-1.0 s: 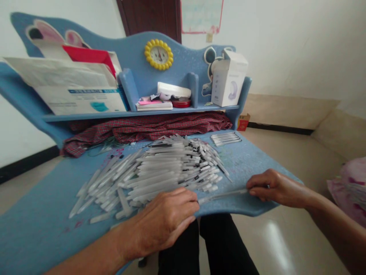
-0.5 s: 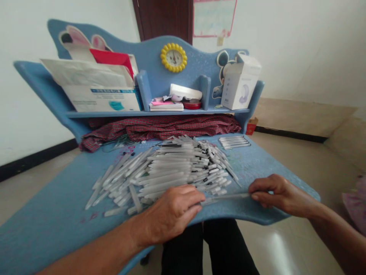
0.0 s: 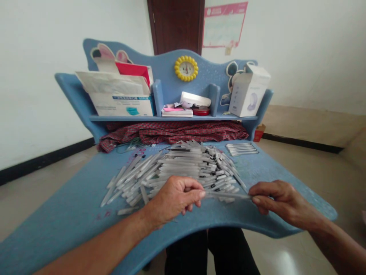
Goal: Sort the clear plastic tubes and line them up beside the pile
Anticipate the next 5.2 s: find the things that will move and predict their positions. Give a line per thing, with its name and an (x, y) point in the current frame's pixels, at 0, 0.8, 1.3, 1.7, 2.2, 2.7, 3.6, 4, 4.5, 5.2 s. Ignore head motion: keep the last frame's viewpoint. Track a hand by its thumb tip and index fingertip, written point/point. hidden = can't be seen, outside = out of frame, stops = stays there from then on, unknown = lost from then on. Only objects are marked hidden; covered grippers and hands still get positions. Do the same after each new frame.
clear plastic pen tube: (226, 196) (216, 195) (214, 194) (218, 176) (242, 154) (241, 153) (244, 155) stops
left hand: (205, 193)/(204, 198) (203, 191)/(195, 197) (201, 187)/(196, 195) (202, 183)/(201, 186) (201, 187)/(200, 190) (197, 185)/(198, 188) (187, 173)/(189, 179) (188, 175)/(189, 184) (191, 178)/(193, 179) (178, 165)/(183, 162)
right hand: (253, 200)/(252, 206) (238, 206)/(235, 213) (231, 204)/(230, 212) (239, 177)/(234, 179) (252, 155)/(252, 159) (249, 155)/(248, 158) (212, 192)/(215, 194) (213, 198)/(217, 200) (227, 184)/(234, 189) (211, 179)/(210, 176)

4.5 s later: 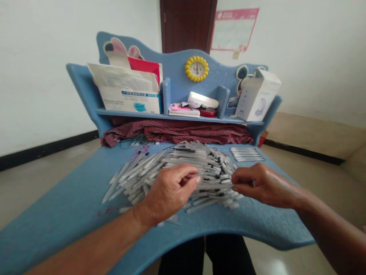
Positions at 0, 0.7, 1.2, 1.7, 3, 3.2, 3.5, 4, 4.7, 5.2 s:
left hand: (198, 180)/(199, 181) (186, 165)/(190, 162) (184, 161)/(186, 160) (189, 168)/(190, 167) (197, 184)/(201, 185) (201, 187)/(203, 190) (203, 192)/(207, 193) (205, 187)/(206, 184) (204, 191)/(206, 192) (207, 195)/(208, 195)
right hand: (235, 189)/(242, 195) (219, 183)/(216, 179) (225, 201)/(227, 205) (224, 198)/(226, 204) (258, 184)/(264, 192) (252, 185)/(260, 194) (228, 187)/(233, 191) (221, 185)/(226, 190) (224, 182)/(227, 182) (222, 183)/(225, 179)

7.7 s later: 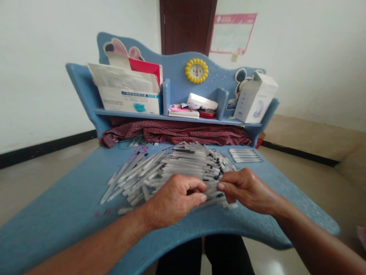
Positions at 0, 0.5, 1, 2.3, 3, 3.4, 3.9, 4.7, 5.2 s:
clear plastic pen tube: (212, 189) (213, 189) (213, 191) (215, 196) (271, 231) (270, 241) (277, 254) (252, 217) (250, 219)
left hand: (205, 199)/(208, 201) (206, 199)/(208, 201) (206, 198)/(208, 200) (204, 200)/(203, 203) (211, 202)/(211, 204) (234, 207)/(228, 208) (244, 203)/(240, 206) (241, 183)/(239, 187) (240, 186)/(237, 190)
right hand: (219, 188)/(227, 199) (219, 189)/(224, 197) (218, 191)/(225, 198) (226, 201)/(225, 199) (297, 254)/(299, 265) (298, 270)/outside outside (268, 256)/(258, 259) (264, 259)/(258, 261)

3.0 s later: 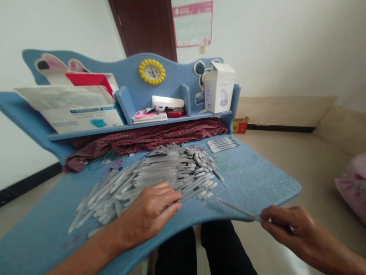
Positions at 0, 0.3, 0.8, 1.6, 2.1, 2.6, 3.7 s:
clear plastic pen tube: (243, 212) (243, 221) (250, 231) (221, 207) (219, 208) (222, 212) (215, 215)
left hand: (178, 204)/(181, 205) (202, 201)/(199, 204) (214, 194)/(212, 198) (204, 178)/(203, 182) (203, 181)/(202, 185) (205, 186)/(204, 191) (205, 188)/(201, 195)
right hand: (263, 226)/(267, 235) (263, 240)/(265, 249) (271, 253)/(272, 265) (235, 237)/(230, 242) (233, 241)/(230, 244) (236, 243)/(233, 242) (225, 244)/(221, 245)

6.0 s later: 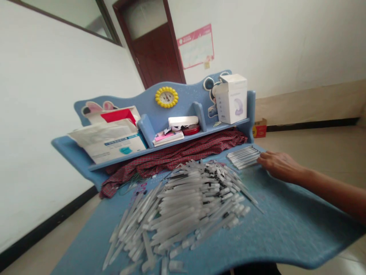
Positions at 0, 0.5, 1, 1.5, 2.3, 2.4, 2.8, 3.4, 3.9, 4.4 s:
right hand: (268, 162)/(264, 167) (227, 174)/(229, 176) (210, 182)/(214, 184) (208, 190)/(213, 195) (226, 198)/(226, 200) (226, 198)/(226, 200) (227, 204)/(225, 207) (222, 208)/(226, 211) (224, 208)/(229, 213) (238, 193)/(244, 197)

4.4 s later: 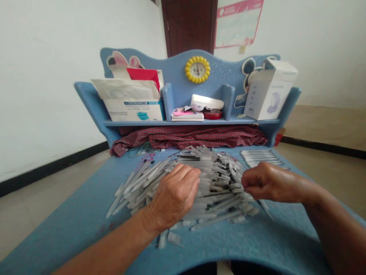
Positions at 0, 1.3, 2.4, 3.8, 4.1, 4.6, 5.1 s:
left hand: (197, 181)/(201, 181) (195, 180)/(199, 180) (208, 184)/(208, 178) (214, 195)/(214, 192) (212, 195)/(213, 193) (213, 199)/(216, 199) (214, 199)/(217, 201)
right hand: (251, 191)/(257, 197) (249, 178)/(253, 183) (240, 201)/(235, 210) (237, 205)/(233, 213) (238, 197)/(233, 194) (234, 185)/(233, 180) (229, 190)/(227, 185)

